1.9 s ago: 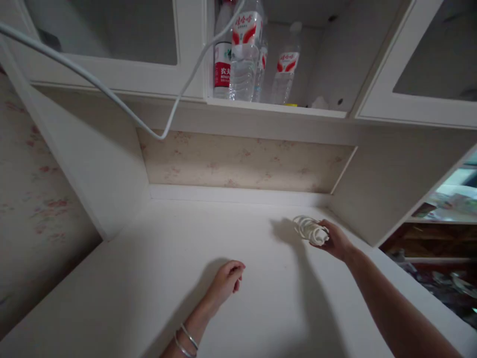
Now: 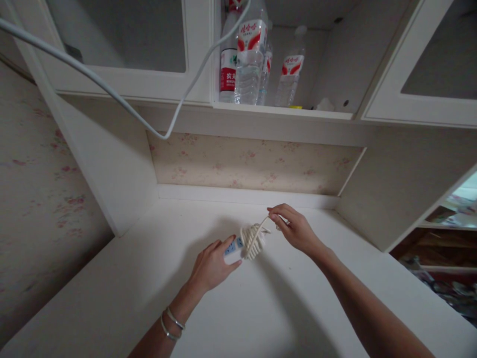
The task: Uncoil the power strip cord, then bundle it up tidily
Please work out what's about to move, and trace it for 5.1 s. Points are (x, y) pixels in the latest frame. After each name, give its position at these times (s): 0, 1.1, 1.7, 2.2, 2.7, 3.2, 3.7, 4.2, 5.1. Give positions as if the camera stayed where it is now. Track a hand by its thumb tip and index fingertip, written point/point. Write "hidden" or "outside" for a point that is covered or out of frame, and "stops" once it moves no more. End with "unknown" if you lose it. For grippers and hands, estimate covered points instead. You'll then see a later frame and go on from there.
white power strip with cord: (243, 247) (182, 236) (192, 250) (170, 243) (187, 248) (175, 249) (179, 235) (206, 273) (177, 265)
left hand: (238, 262)/(235, 237) (177, 250)/(174, 236) (184, 273)/(189, 266) (161, 255)/(162, 240) (185, 262)/(182, 266) (163, 262)/(169, 247) (178, 244)/(169, 243) (196, 292)/(200, 265) (168, 276)/(170, 259)

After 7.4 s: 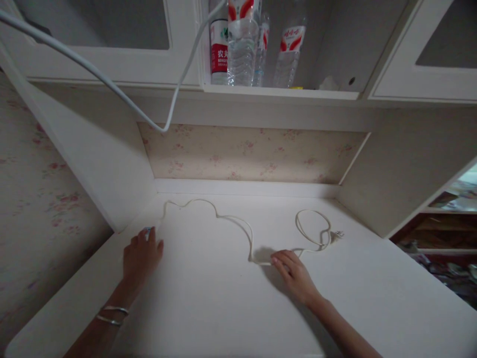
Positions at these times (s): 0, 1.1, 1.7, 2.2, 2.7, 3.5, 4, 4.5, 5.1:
white power strip with cord: (148, 233) (139, 242) (140, 241) (140, 241) (140, 241) stops
left hand: (164, 240)/(157, 231) (249, 232)/(248, 245) (249, 228)/(251, 239) (269, 216)/(270, 226) (258, 230)/(259, 249) (247, 263)/(240, 270) (243, 265)/(237, 273) (245, 264)/(239, 272) (264, 274)/(265, 270)
right hand: (277, 260)/(272, 260) (322, 245)/(321, 237) (302, 245)/(299, 241) (271, 264)/(262, 262) (268, 261)/(267, 264) (325, 241)/(325, 246) (382, 205)/(380, 207) (396, 155)/(386, 160) (283, 158)/(279, 151)

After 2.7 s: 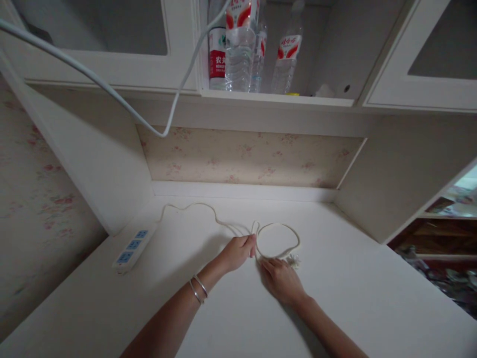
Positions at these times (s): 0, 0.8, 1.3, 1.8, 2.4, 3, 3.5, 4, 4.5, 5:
left hand: (254, 235)/(255, 255) (242, 269)/(236, 276) (239, 272)/(232, 280) (240, 271)/(235, 278) (260, 281)/(261, 276) (226, 278)/(240, 273) (251, 272)/(258, 262) (223, 257)/(228, 237) (200, 226)/(204, 229) (201, 228)/(204, 226)
right hand: (265, 267)/(264, 270) (322, 247)/(322, 252) (378, 211)/(376, 212) (390, 162)/(381, 166) (279, 163)/(276, 156) (234, 170)/(244, 179) (204, 183)/(207, 195) (200, 200)/(203, 210) (198, 204)/(198, 213) (195, 201)/(194, 209)

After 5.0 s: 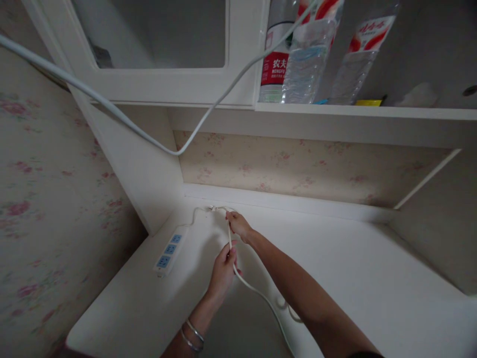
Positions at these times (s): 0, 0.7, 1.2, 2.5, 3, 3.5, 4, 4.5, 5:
white power strip with cord: (171, 250) (170, 249) (171, 247) (170, 250) (171, 249) (170, 249) (170, 250) (173, 255) (179, 261)
left hand: (237, 247)/(237, 242) (223, 242)/(223, 239) (224, 239)/(225, 238) (226, 242)/(229, 245) (228, 234)/(224, 241) (217, 215)/(213, 213) (199, 226)/(200, 213) (211, 241)/(222, 231) (235, 249)/(234, 242)
right hand: (227, 212)/(225, 220) (221, 212)/(220, 219) (248, 291)/(251, 278) unknown

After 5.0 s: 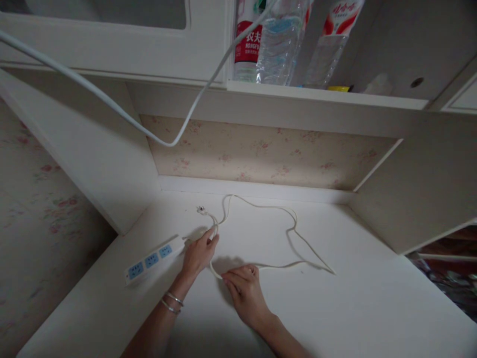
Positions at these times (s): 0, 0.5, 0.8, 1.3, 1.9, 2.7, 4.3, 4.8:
white power strip with cord: (153, 260) (153, 261) (153, 261) (156, 262) (156, 262) (150, 263) (150, 264) (143, 268)
left hand: (215, 240)/(215, 233) (209, 244)/(210, 232) (209, 240)/(213, 235) (212, 240)/(211, 235) (212, 238)/(214, 243) (193, 228)/(195, 240) (224, 217)/(222, 226) (178, 204)/(179, 214)
right hand: (228, 281)/(221, 282) (232, 275)/(227, 271) (233, 268)/(228, 264) (218, 244)/(214, 230) (217, 249)/(220, 241) (315, 197)/(317, 207) unknown

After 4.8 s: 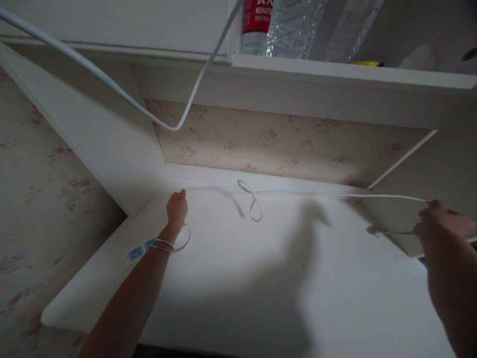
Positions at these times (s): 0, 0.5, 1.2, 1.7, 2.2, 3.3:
left hand: (182, 190)/(183, 199) (205, 196)/(206, 199) (183, 227)/(177, 229) (216, 220)/(220, 218) (226, 240)/(231, 235) (225, 235)/(222, 234)

